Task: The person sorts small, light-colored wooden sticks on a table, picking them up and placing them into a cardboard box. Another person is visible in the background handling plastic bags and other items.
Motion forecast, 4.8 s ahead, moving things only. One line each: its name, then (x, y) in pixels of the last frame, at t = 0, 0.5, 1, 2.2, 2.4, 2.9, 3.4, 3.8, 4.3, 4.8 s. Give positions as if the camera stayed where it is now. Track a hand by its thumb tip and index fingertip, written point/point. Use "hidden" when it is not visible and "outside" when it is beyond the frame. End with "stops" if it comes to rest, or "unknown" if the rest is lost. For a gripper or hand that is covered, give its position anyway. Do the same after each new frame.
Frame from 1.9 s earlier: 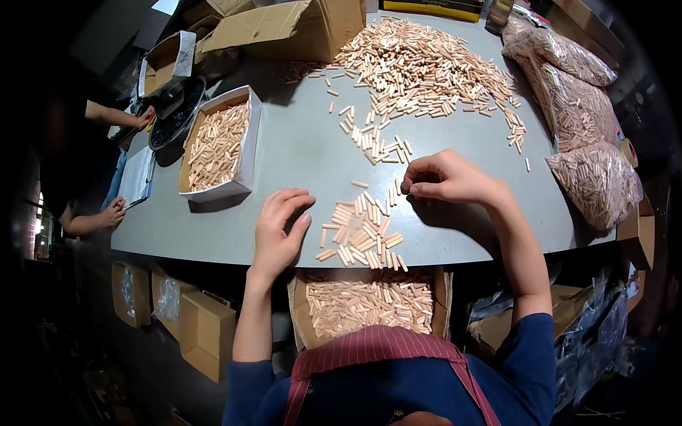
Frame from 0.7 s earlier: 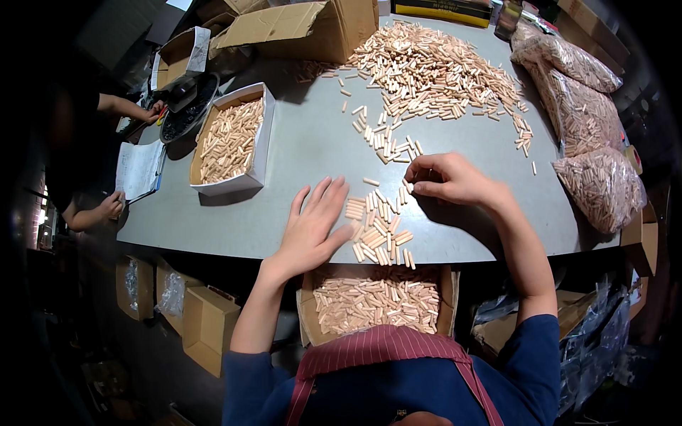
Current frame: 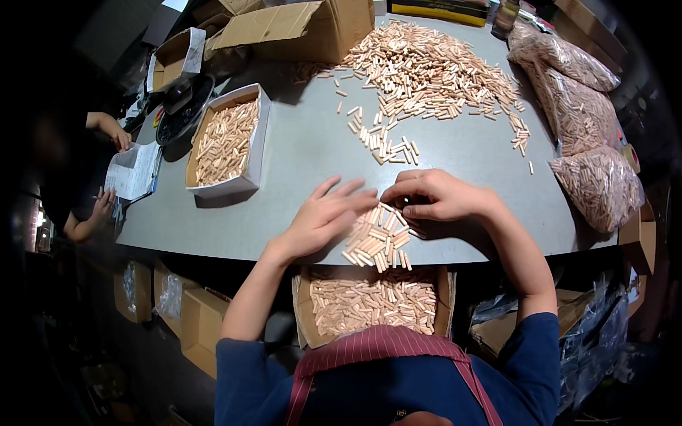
bunch of small wooden sticks: (379, 234) (380, 237) (377, 237) (363, 238) (358, 242) (357, 242) (364, 269) hidden hidden hidden
bunch of small wooden sticks: (384, 140) (384, 140) (384, 140) (384, 140) (384, 140) (384, 140) (384, 140) (384, 140) (395, 147) (404, 165)
left hand: (356, 215)/(370, 196) (364, 219)/(365, 185) (332, 201)/(348, 187) (345, 210)/(360, 200) (343, 213)/(355, 206) (350, 196)/(326, 163) (355, 257)/(345, 196) (351, 137)/(323, 110) (378, 139)/(383, 111) (390, 215)/(395, 165)
right hand: (409, 213)/(392, 200) (411, 203)/(398, 194) (419, 207)/(404, 197) (396, 223)/(379, 210) (399, 205)/(389, 205) (387, 198)/(384, 185) (377, 253)/(370, 240) (424, 140)/(424, 128) (422, 135)/(418, 122) (427, 141)/(414, 118)

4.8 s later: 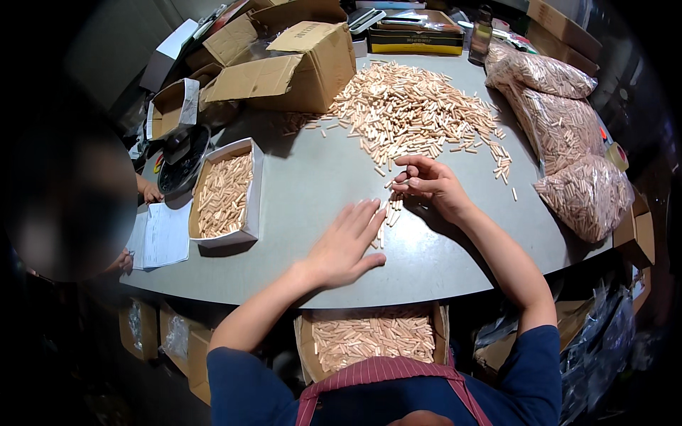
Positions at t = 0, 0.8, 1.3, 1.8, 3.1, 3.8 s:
bunch of small wooden sticks: (390, 211) (370, 235) (367, 243) (363, 254) stops
left hand: (381, 258)/(382, 210) (326, 256)/(315, 224) (328, 256)/(318, 225) (139, 390)/(164, 416) outside outside
right hand: (410, 185)/(397, 163) (394, 197)/(381, 176) (387, 215)/(361, 206) (408, 161)/(392, 180) (403, 159)/(391, 183) (394, 192)/(390, 195)

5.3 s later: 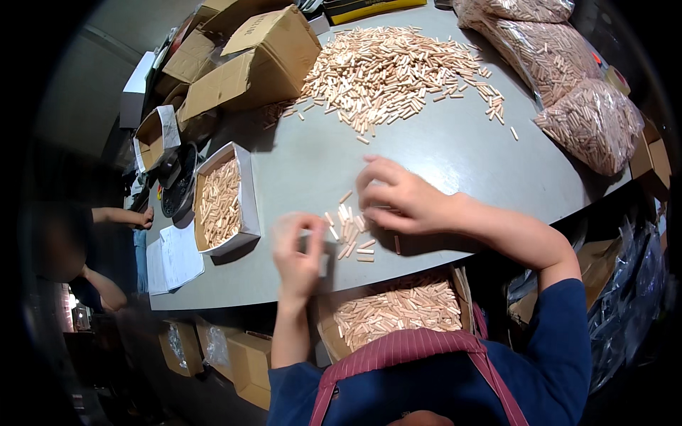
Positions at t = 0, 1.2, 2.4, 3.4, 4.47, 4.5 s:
bunch of small wooden sticks: (355, 228) (373, 246) hidden hidden hidden hidden
larger bunch of small wooden sticks: hidden hidden hidden (366, 163) (345, 192) (346, 192)
left hand: (309, 227)/(309, 225) (341, 229)/(346, 196) (356, 149)/(323, 116) (375, 182)/(374, 151) (351, 235)/(320, 193) (352, 234)/(321, 191)
right hand: (375, 213)/(371, 205) (385, 146)/(379, 140) (386, 140)/(383, 122) (386, 151)/(381, 148) (373, 248)/(347, 203) (372, 242)/(347, 196)

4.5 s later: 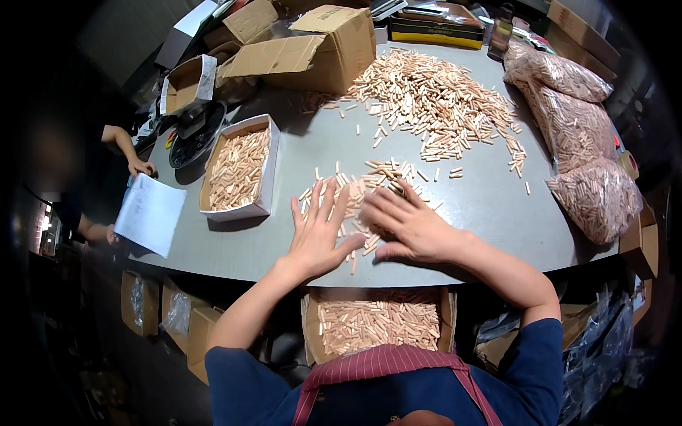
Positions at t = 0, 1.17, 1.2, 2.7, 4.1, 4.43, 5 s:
larger bunch of small wooden sticks: (369, 196) (358, 206) (357, 206) (374, 227) (382, 221) (382, 221) (372, 221)
left hand: (362, 237)/(345, 188) (320, 173)/(315, 152) (322, 167)/(317, 147) (357, 254)/(334, 201) (358, 234)/(351, 198) (358, 235)/(346, 195) (298, 211)/(309, 195)
right hand: (380, 249)/(370, 201) (390, 219)/(393, 170) (394, 211)/(399, 164) (390, 231)/(390, 179) (395, 210)/(397, 162) (393, 215)/(390, 169) (422, 174)/(413, 151)

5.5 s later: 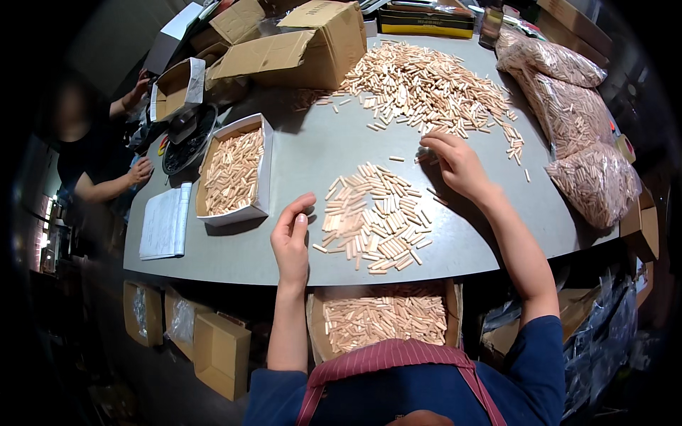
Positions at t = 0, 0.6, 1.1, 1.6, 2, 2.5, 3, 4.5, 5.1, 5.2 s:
left hand: (301, 214)/(312, 200) (306, 215)/(314, 204) (306, 214)/(316, 205) (350, 236)/(359, 223) (373, 250)/(382, 222) (359, 258)/(355, 220) (402, 258)/(407, 222) (317, 261)/(318, 258) (366, 283)/(370, 249) (372, 286)/(378, 250)
right hand: (442, 161)/(423, 144) (446, 162)/(437, 154) (428, 213)/(428, 211) (431, 172)/(429, 171) (432, 164)/(427, 155) (432, 168)/(426, 157) (428, 171)/(423, 161) (437, 170)/(427, 158) (436, 163)/(428, 150) (437, 161)/(430, 149)

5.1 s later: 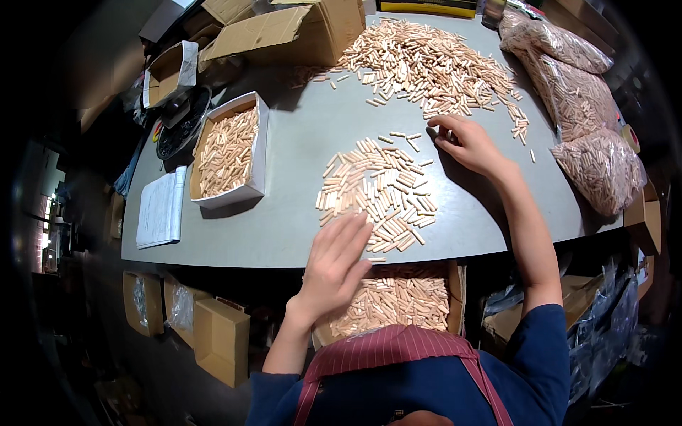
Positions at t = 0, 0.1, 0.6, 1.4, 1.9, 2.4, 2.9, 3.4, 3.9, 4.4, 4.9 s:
larger bunch of small wooden sticks: (377, 195) (376, 194) (377, 191) (377, 190) (376, 188) (378, 187) (379, 187) (384, 187) stops
left hand: (367, 264)/(370, 228) (372, 267)/(378, 229) (360, 286)/(373, 270) (386, 228)/(396, 214) (383, 207)/(388, 201) (383, 213)/(389, 208) (393, 222)/(399, 217) (392, 178)/(391, 172) (397, 163)/(394, 161) (398, 170)/(393, 168) (390, 167)/(390, 169)
right hand: (439, 140)/(431, 127) (440, 139)/(433, 125) (441, 140)/(435, 129) (438, 143)/(433, 131) (436, 144)/(431, 133) (436, 146)/(432, 134) (437, 146)/(431, 134) (428, 153)/(418, 138) (414, 167)/(409, 159) (412, 182)/(411, 172) (410, 173)/(405, 170)

